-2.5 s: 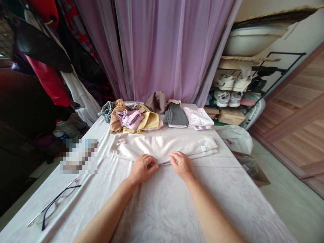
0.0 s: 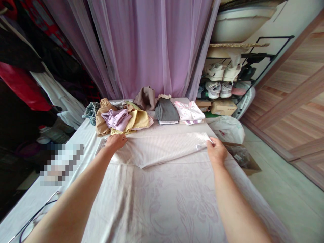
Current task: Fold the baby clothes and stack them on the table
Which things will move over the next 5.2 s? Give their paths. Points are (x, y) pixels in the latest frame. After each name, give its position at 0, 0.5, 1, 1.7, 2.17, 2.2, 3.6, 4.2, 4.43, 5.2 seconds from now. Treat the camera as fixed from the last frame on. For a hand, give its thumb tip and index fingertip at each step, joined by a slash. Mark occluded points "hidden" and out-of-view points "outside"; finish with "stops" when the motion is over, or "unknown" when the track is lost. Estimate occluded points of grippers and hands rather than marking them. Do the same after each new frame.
left hand: (126, 139)/(124, 141) (125, 137)/(121, 139) (150, 163)/(145, 161) (145, 166)/(143, 168) (159, 157)/(159, 148) (160, 158)/(160, 147) (118, 148)/(117, 140) (107, 148)/(98, 143) (106, 146)/(102, 143) (101, 155)/(97, 146)
right hand: (208, 140)/(210, 138) (210, 141)/(212, 137) (206, 141)/(209, 138) (207, 142)/(209, 138) (187, 145)/(185, 140) (185, 146)/(183, 141) (167, 147)/(167, 139) stops

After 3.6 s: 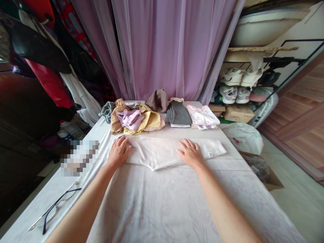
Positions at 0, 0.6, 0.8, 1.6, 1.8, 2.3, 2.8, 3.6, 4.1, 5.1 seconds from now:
left hand: (130, 146)/(130, 139) (121, 146)/(113, 140) (120, 144)/(116, 140) (114, 152)/(111, 143) (127, 150)/(129, 139) (124, 138)/(127, 136) (123, 145)/(124, 142) (115, 156)/(121, 154) (111, 160)/(119, 158) (128, 159)/(124, 160)
right hand: (178, 150)/(178, 142) (179, 149)/(178, 143) (179, 149)/(179, 143) (179, 149)/(179, 143) (179, 149)/(179, 143) (204, 141)/(200, 140) (214, 143)/(211, 143) (224, 154)/(218, 150) (228, 158)/(219, 157) (223, 157)/(216, 156)

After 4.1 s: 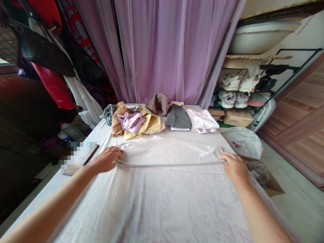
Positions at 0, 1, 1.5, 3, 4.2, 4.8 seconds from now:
left hand: (111, 162)/(119, 161) (128, 162)/(124, 162) (153, 152)/(151, 143) (149, 153)/(149, 147) stops
right hand: (229, 162)/(219, 160) (224, 161)/(217, 160) (194, 154)/(193, 146) (205, 156)/(200, 152) (157, 136)/(155, 135) (165, 140)/(165, 139)

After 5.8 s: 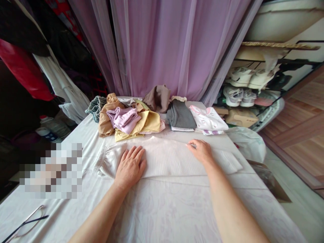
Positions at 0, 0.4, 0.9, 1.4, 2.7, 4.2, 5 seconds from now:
left hand: (144, 161)/(145, 151) (144, 161)/(145, 150) (144, 160)/(145, 150) (144, 160)/(145, 150) (147, 162)/(146, 151) (128, 162)/(133, 155) (109, 162)/(103, 156)
right hand: (187, 144)/(187, 145) (189, 144)/(189, 145) (198, 146)/(199, 147) (208, 145)/(213, 150) (159, 176)/(157, 161) (197, 168)/(196, 160) (174, 166)/(172, 159)

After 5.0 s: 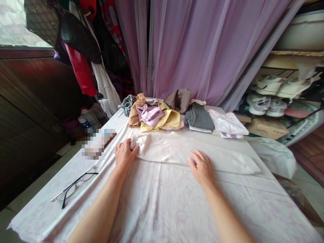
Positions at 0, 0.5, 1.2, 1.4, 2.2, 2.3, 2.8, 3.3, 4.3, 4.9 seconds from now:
left hand: (137, 146)/(132, 140) (136, 141)/(130, 134) (130, 139)/(130, 131) (129, 139)/(129, 131) (129, 139)/(129, 132) (129, 139)/(129, 132) (126, 140)/(128, 134) (127, 144)/(131, 142) (135, 152)/(143, 151) (141, 152)/(145, 152)
right hand: (191, 158)/(189, 153) (191, 158)/(189, 153) (187, 159)/(186, 155) (185, 161)/(185, 155) (187, 159)/(184, 154) (187, 159)/(184, 153) (160, 157)/(157, 153) (145, 152)/(144, 155) (172, 159)/(168, 158) (188, 163)/(184, 162)

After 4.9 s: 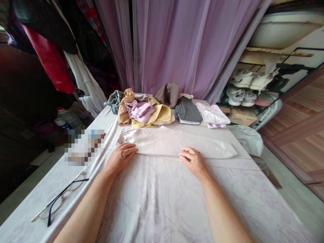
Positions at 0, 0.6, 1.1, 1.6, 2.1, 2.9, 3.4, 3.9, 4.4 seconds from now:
left hand: (135, 151)/(139, 150) (142, 157)/(145, 146) (146, 159)/(150, 149) (146, 159)/(149, 147) (146, 159)/(148, 146) (147, 159)/(148, 146) (147, 159)/(146, 144) (146, 156)/(146, 144) (143, 152)/(141, 142)
right hand: (182, 155)/(178, 155) (196, 155)/(193, 153) (198, 155)/(194, 155) (234, 152)/(239, 152) (235, 151)/(236, 150) (206, 150)/(206, 143) (191, 142)/(191, 136) (157, 137)/(158, 130) (156, 135)/(159, 129)

